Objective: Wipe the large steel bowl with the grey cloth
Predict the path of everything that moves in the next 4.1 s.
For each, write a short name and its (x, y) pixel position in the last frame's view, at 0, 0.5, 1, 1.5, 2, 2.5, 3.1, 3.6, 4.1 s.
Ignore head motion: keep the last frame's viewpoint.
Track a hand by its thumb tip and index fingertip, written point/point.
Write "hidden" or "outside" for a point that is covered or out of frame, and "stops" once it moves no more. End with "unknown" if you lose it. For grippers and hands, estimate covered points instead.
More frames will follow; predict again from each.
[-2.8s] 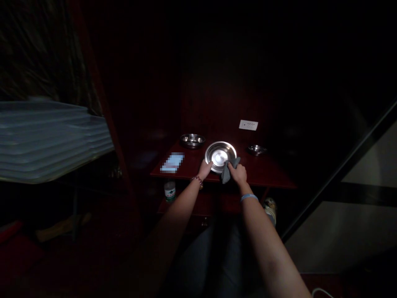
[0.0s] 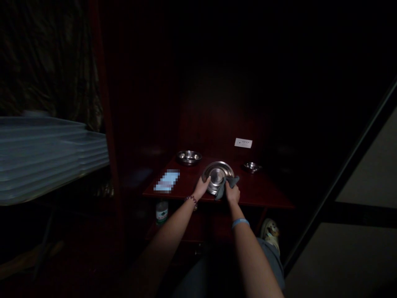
left hand: (212, 177)/(211, 174) (198, 170)/(201, 173) (204, 172)/(206, 175) stops

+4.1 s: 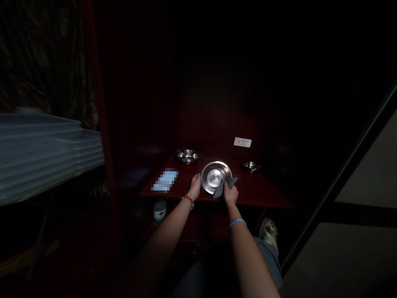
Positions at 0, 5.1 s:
grey cloth: (222, 188) (222, 179)
right hand: (226, 182)/(227, 185) (221, 180)/(230, 171)

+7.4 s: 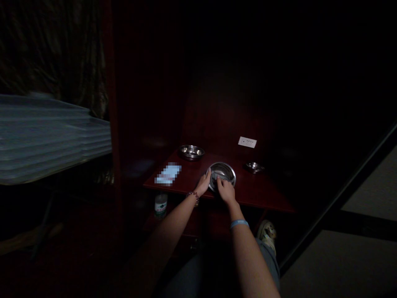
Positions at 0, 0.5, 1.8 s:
right hand: (218, 177)/(216, 183) (221, 179)/(223, 181) (220, 181)/(223, 177)

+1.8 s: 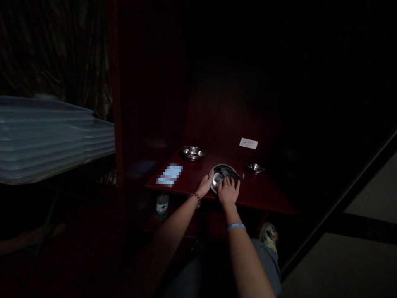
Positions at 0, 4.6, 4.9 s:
large steel bowl: (224, 180) (223, 175) (226, 172)
grey cloth: (228, 175) (224, 188) (226, 186)
left hand: (214, 172)/(218, 179) (213, 169)/(215, 170) (222, 181)/(223, 179)
right hand: (222, 182)/(225, 178) (227, 181)/(227, 181) (230, 180)/(229, 180)

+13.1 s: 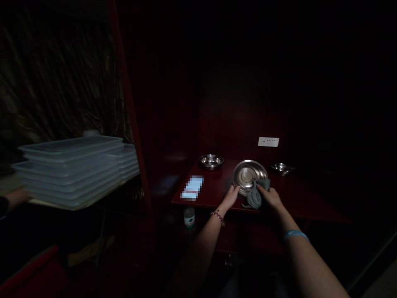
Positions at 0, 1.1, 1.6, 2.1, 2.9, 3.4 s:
left hand: (240, 186)/(242, 181) (242, 187)/(242, 182) (238, 184)/(238, 180) (245, 186)/(237, 176) stops

